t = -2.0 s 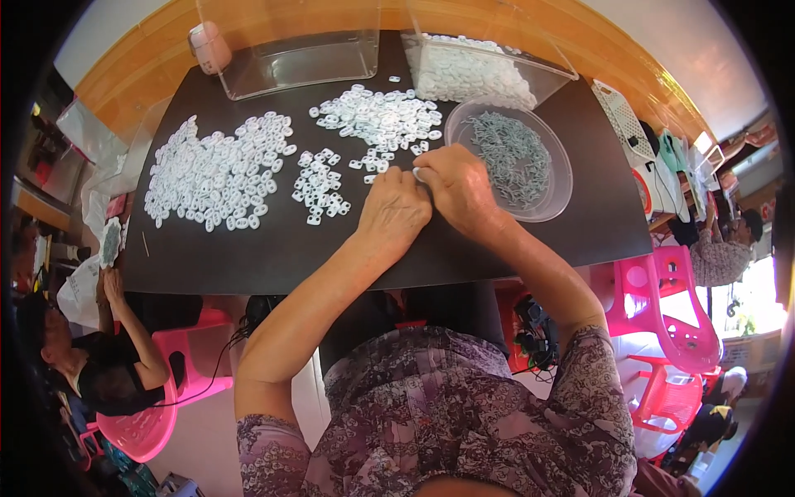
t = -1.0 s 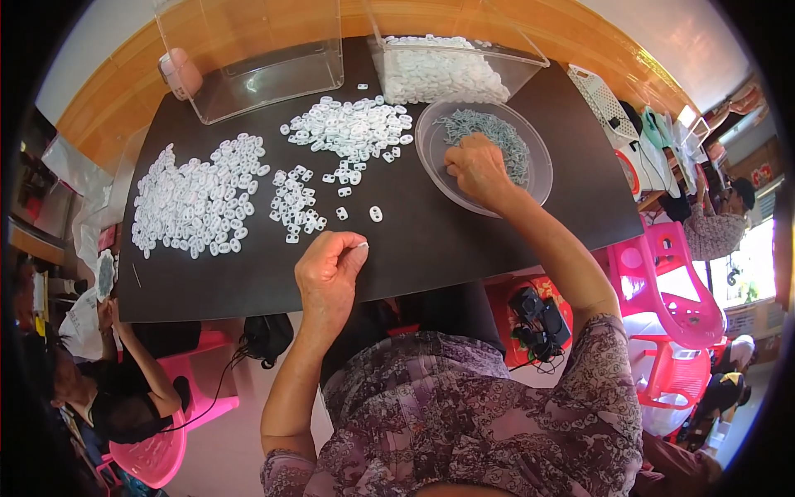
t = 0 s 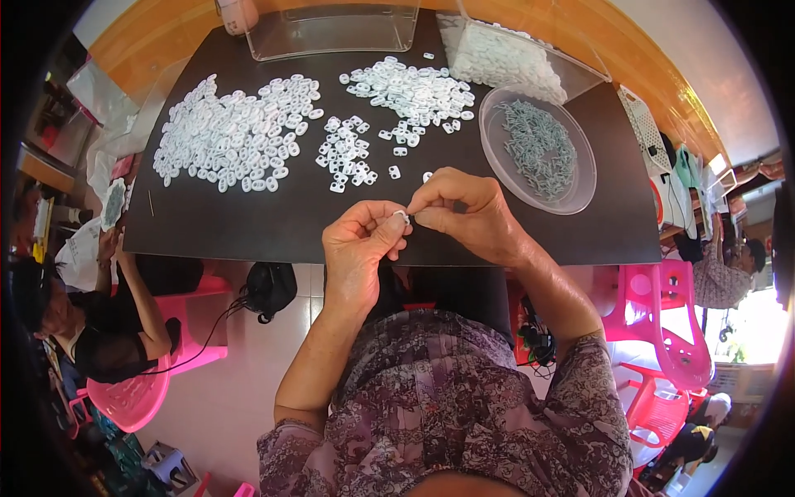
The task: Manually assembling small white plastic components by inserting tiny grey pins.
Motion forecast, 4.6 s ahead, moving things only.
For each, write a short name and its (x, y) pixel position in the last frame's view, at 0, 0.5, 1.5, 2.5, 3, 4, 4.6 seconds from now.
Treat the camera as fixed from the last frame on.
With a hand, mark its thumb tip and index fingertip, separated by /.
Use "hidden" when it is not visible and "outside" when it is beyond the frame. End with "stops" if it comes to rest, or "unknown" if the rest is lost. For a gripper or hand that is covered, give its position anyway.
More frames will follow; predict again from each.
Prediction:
white oval plastic cap: (427, 176) (427, 176) (427, 176) (427, 176) (432, 181) (385, 203) (379, 208)
white two-hole plastic plate: (401, 216) (394, 221) (387, 227) (367, 215) (367, 214) (380, 222) (377, 223)
tiny grey pin: (411, 216) (401, 221) (392, 226) (377, 214) (377, 212) (387, 220) (384, 222)
left hand: (400, 214)/(402, 211) (395, 219)/(396, 215) (387, 228)/(385, 228) (366, 214)/(370, 212) (367, 214)/(369, 209) (381, 220)/(382, 215) (378, 222)/(379, 215)
right hand: (422, 219)/(418, 211) (409, 218)/(411, 210) (397, 229)/(397, 220) (428, 168)/(420, 158) (437, 182)/(434, 173) (397, 198)/(396, 193) (393, 207)/(392, 202)

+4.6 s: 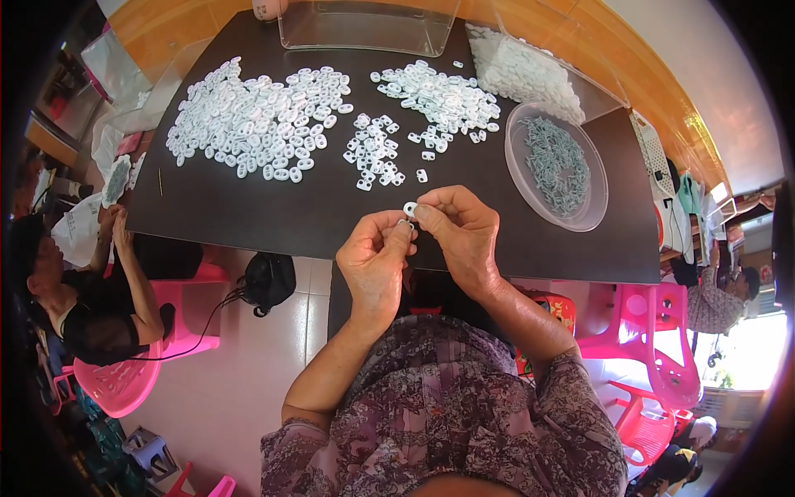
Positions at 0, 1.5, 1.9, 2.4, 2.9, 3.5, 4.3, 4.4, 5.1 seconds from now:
white oval plastic cap: (411, 209) (408, 216) (409, 216) (405, 220) (407, 225) (405, 231) (406, 238) (407, 240) (426, 232)
white two-hole plastic plate: (405, 224) (407, 227) (408, 226) (406, 230) (407, 235) (403, 241) (404, 246) (405, 247) (418, 238)
left hand: (406, 223)/(407, 216) (399, 222)/(400, 203) (401, 227)/(400, 203) (395, 228)/(397, 209) (395, 234)/(397, 215) (389, 240)/(393, 223) (390, 244)/(394, 231) (391, 247)/(398, 235) (401, 236)/(411, 224)
right hand: (422, 210)/(422, 205) (410, 237)/(414, 212) (415, 233)/(415, 211) (414, 239)/(414, 215) (414, 242)/(414, 218) (408, 246)/(409, 221) (404, 246)/(412, 227) (404, 248)/(412, 231) (422, 241)/(429, 227)

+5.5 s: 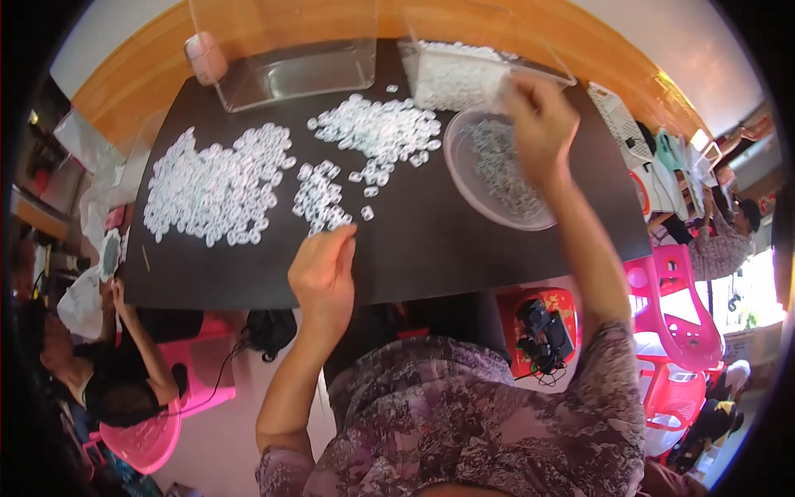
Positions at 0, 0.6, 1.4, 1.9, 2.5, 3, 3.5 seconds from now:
white two-hole plastic plate: (366, 212) (373, 226) (383, 245) (385, 261) (379, 253) (367, 265) (362, 266)
tiny grey pin: hidden hidden hidden hidden (431, 222) (377, 267) (370, 267)
left hand: (348, 239)/(352, 231) (367, 221)/(367, 219) (380, 251)/(374, 247) (385, 266)/(380, 258) (380, 253)/(380, 248) (368, 265)/(371, 260) (364, 269)/(367, 262)
right hand: (506, 96)/(510, 85) (497, 120)/(497, 113) (486, 166)/(482, 164) (477, 184)/(478, 183) (441, 225)/(439, 216) (385, 266)/(384, 259) (380, 267)/(379, 259)

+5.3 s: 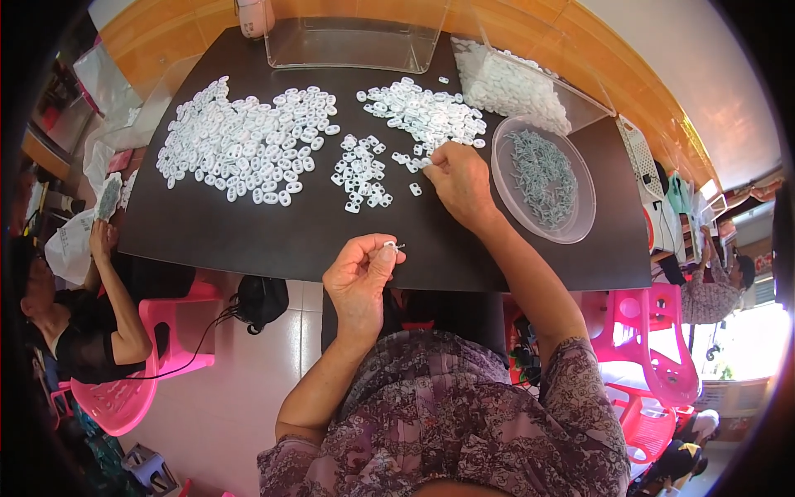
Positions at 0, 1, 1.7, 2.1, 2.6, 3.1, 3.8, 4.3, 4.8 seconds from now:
white oval plastic cap: (425, 163) (413, 221) (402, 228) (400, 229) (393, 235) (394, 241) (391, 239) stops
right hand: (430, 168)/(439, 163) (422, 220)/(410, 213) (410, 227)/(401, 221) (408, 229)/(401, 221) (403, 238)/(396, 230) (405, 243)/(396, 236) (400, 252)/(394, 232) stops

